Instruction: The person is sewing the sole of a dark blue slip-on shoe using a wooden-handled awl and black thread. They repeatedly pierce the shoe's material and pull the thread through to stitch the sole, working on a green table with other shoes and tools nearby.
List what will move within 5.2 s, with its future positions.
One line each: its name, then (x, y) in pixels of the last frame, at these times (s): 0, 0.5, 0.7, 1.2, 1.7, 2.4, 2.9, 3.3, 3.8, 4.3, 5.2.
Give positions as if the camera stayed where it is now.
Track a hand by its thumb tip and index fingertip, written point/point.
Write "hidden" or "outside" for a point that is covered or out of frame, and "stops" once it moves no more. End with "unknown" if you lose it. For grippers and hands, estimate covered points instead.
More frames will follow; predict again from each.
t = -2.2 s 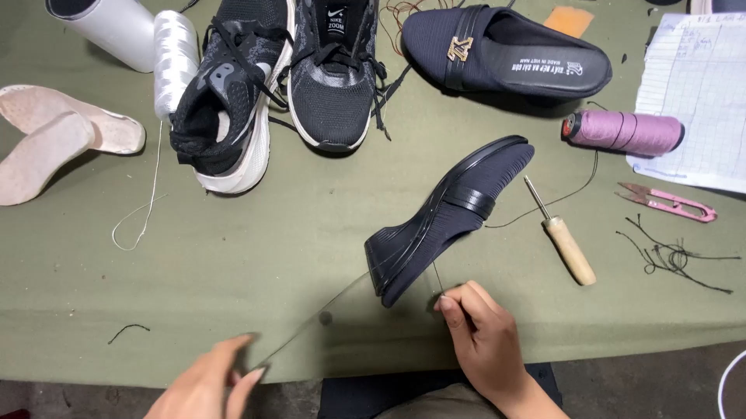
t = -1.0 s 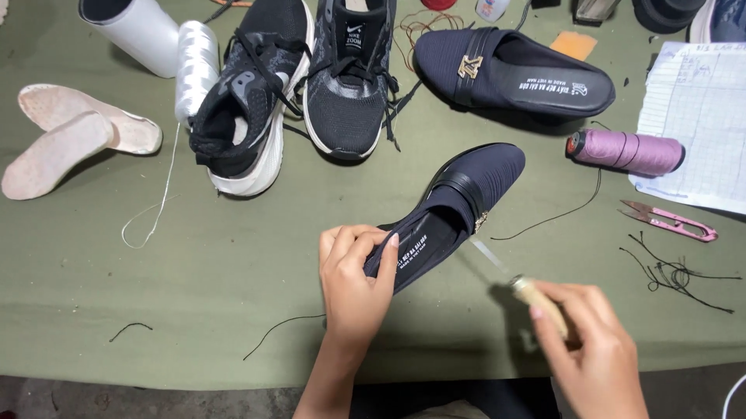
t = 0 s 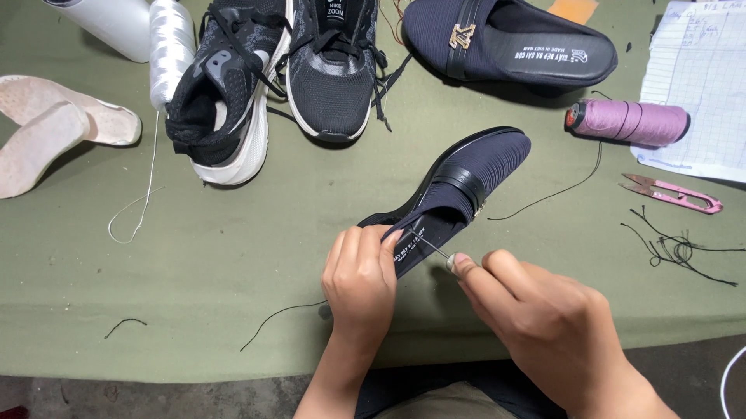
wooden-handled awl: (459, 264) (453, 254) (453, 248) (454, 240) (458, 235) (455, 230) (455, 231) (456, 230) (457, 229) (449, 229) (458, 269)
left hand: (392, 230)/(388, 240) (390, 228)/(385, 239) (391, 226)/(385, 237) (384, 221)/(382, 237) (384, 221)/(382, 235) (385, 218)/(383, 233) (386, 219)/(383, 232) (387, 219)/(383, 234) (385, 218)/(383, 235) (384, 216)/(382, 232) (397, 252)/(401, 252)
right hand: (468, 264)/(492, 294) (474, 251)/(490, 281) (459, 260)/(476, 260) (466, 254)/(482, 258) (470, 246)/(490, 255) (471, 251)/(473, 244) (467, 252)/(467, 241) (464, 254)/(473, 246) (473, 246)/(479, 245) (458, 248)/(461, 248) (470, 297)/(464, 274)

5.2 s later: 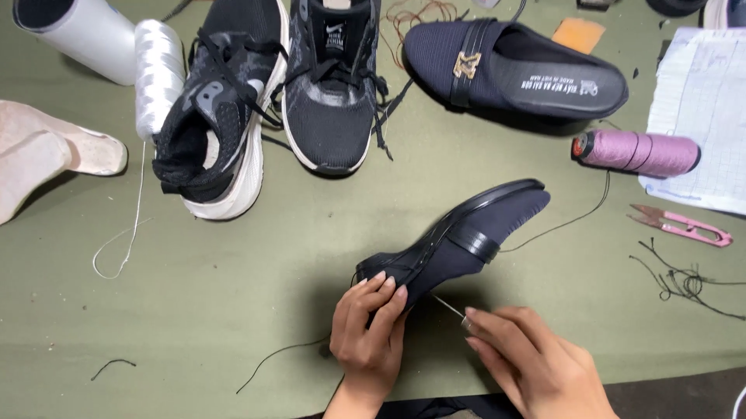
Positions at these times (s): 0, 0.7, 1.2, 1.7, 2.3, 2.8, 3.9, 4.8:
dark blue slip-on shoe: (452, 242) (450, 245) (451, 241) (448, 235) (439, 215) stops
wooden-handled awl: (467, 321) (451, 319) (444, 330) (434, 319) (444, 286) (441, 264) (457, 284) (460, 282)
left hand: (400, 293)/(404, 294) (403, 295)/(400, 283) (397, 289)/(394, 281) (389, 272)/(389, 271) (381, 251)/(377, 258) (382, 247)/(378, 257) (391, 257)/(383, 265) (390, 255)/(383, 263)
right hand: (478, 342)/(472, 318) (465, 330)/(458, 311) (458, 336)/(443, 320) (437, 323)/(432, 311) (460, 292)/(436, 274) (457, 279)/(446, 260) (455, 299)/(456, 279) (454, 290)/(450, 277)

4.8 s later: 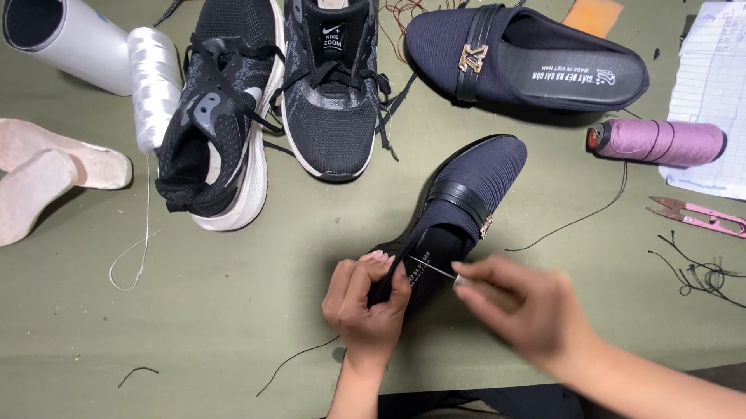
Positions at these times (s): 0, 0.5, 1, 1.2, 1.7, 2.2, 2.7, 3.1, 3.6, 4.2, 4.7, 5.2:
dark blue slip-on shoe: (448, 216) (451, 227) (452, 233) (453, 232) (456, 234) (454, 234) (452, 233) stops
wooden-handled awl: (469, 285) (486, 305) (487, 313) (477, 309) (473, 308) (471, 313) (474, 311) (466, 305) (461, 303) (463, 298) (480, 305) (467, 302)
left hand: (396, 262)/(389, 269) (409, 279)/(399, 281) (421, 292)/(409, 291) (418, 285)/(406, 293) (404, 278)/(405, 294) (410, 280)/(404, 295) (416, 284)/(404, 296) (417, 286)/(405, 296) (417, 287)/(406, 295) (416, 286)/(406, 294) (406, 277)/(407, 292) (405, 278)/(405, 292)
right hand: (462, 294)/(458, 280) (471, 306)/(471, 293) (477, 318)/(478, 300) (472, 320)/(486, 309) (479, 311)/(472, 309) (479, 314)/(471, 313) (479, 311)/(476, 314) (465, 326)/(473, 308) (462, 319)/(466, 304) (466, 310)/(469, 297) (467, 315)/(476, 294) (473, 303)/(471, 307)

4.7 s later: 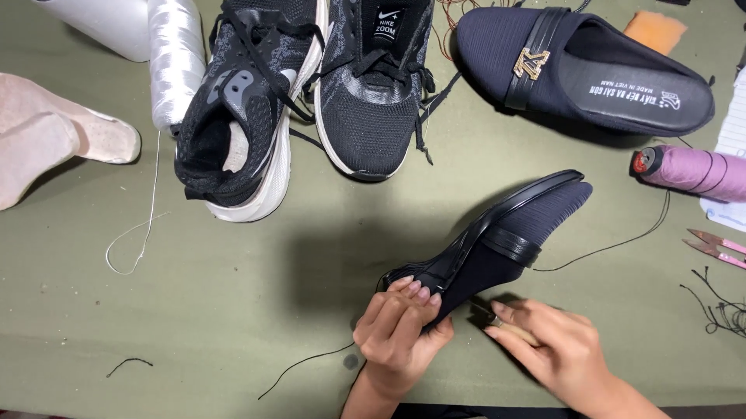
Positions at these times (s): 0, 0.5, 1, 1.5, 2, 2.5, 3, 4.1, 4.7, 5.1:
wooden-handled awl: (506, 327) (492, 323) (486, 323) (499, 329) (486, 323) (491, 337) (491, 337) (491, 337) (491, 337) (477, 320)
black stitching thread: (301, 361) (301, 361) (301, 361) (301, 361) (301, 361) (301, 361) (301, 361) (401, 341) (401, 364) hidden
left hand: (434, 292)/(434, 309) (433, 293)/(431, 309) (446, 304)/(431, 309) (414, 294)/(415, 292) (409, 273)/(404, 282) (412, 272)/(404, 274) (348, 406)/(353, 382) (430, 328)/(407, 332) (415, 302)/(416, 296) (442, 319)/(424, 298)
right hand: (489, 335)/(500, 314) (497, 324)/(494, 327) (494, 320)/(491, 326) (497, 340)/(503, 319) (483, 334)/(492, 315) (500, 357)/(513, 320) (419, 409)/(402, 361) (380, 389)/(369, 377) (459, 388)/(456, 366) (476, 334)/(479, 308)

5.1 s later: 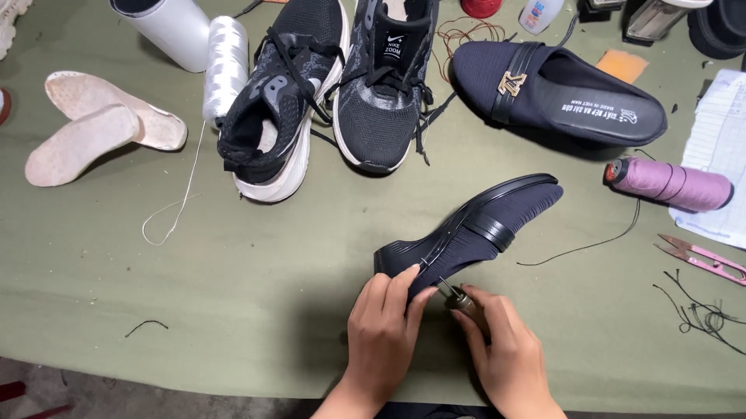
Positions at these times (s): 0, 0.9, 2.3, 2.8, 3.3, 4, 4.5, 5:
wooden-handled awl: (464, 304) (468, 307) (485, 318) (485, 318) (485, 318) (446, 296) stops
left hand: (429, 289)/(414, 268) (425, 274)/(421, 278) (427, 275)/(423, 285) (427, 273)/(427, 284) (431, 277)/(428, 286) (408, 265)/(412, 264) (404, 263)/(413, 263) (399, 267)/(417, 264)
right hand: (462, 317)/(466, 293) (465, 323)/(470, 298) (449, 363)/(459, 336) unknown

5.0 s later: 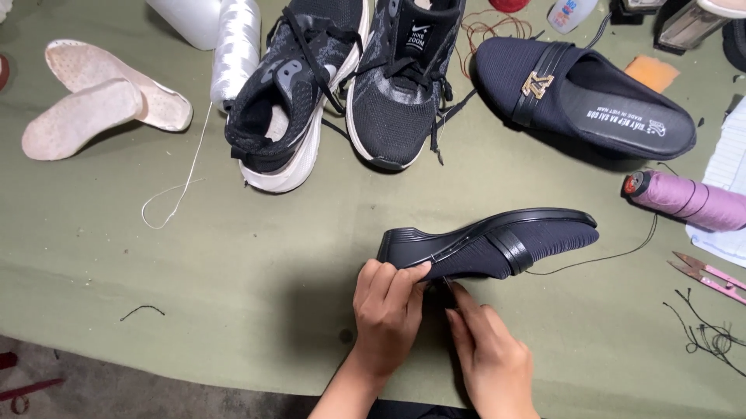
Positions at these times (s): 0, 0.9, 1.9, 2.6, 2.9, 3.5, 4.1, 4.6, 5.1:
dark blue slip-on shoe: (484, 249) (489, 257) (495, 265) (508, 268) (512, 268) (507, 238) (502, 237) (499, 234) (507, 236)
wooden-handled awl: (452, 300) (457, 305) (465, 316) (469, 311) (471, 308) (472, 285) stops
left hand: (405, 268)/(425, 267) (420, 274)/(427, 272) (424, 277)/(433, 268) (431, 277)/(444, 271) (436, 277)/(446, 272) (441, 258)/(441, 255) (438, 256)/(432, 247) (438, 255)/(425, 243) (441, 257)/(425, 239)
right hand: (455, 319)/(456, 287) (461, 325)/(459, 295) (472, 318)/(444, 306) (476, 327)/(468, 303) (479, 321)/(482, 298) (477, 304)/(469, 278) (472, 304)/(470, 275) (483, 302)/(475, 272) (502, 307)/(481, 280)

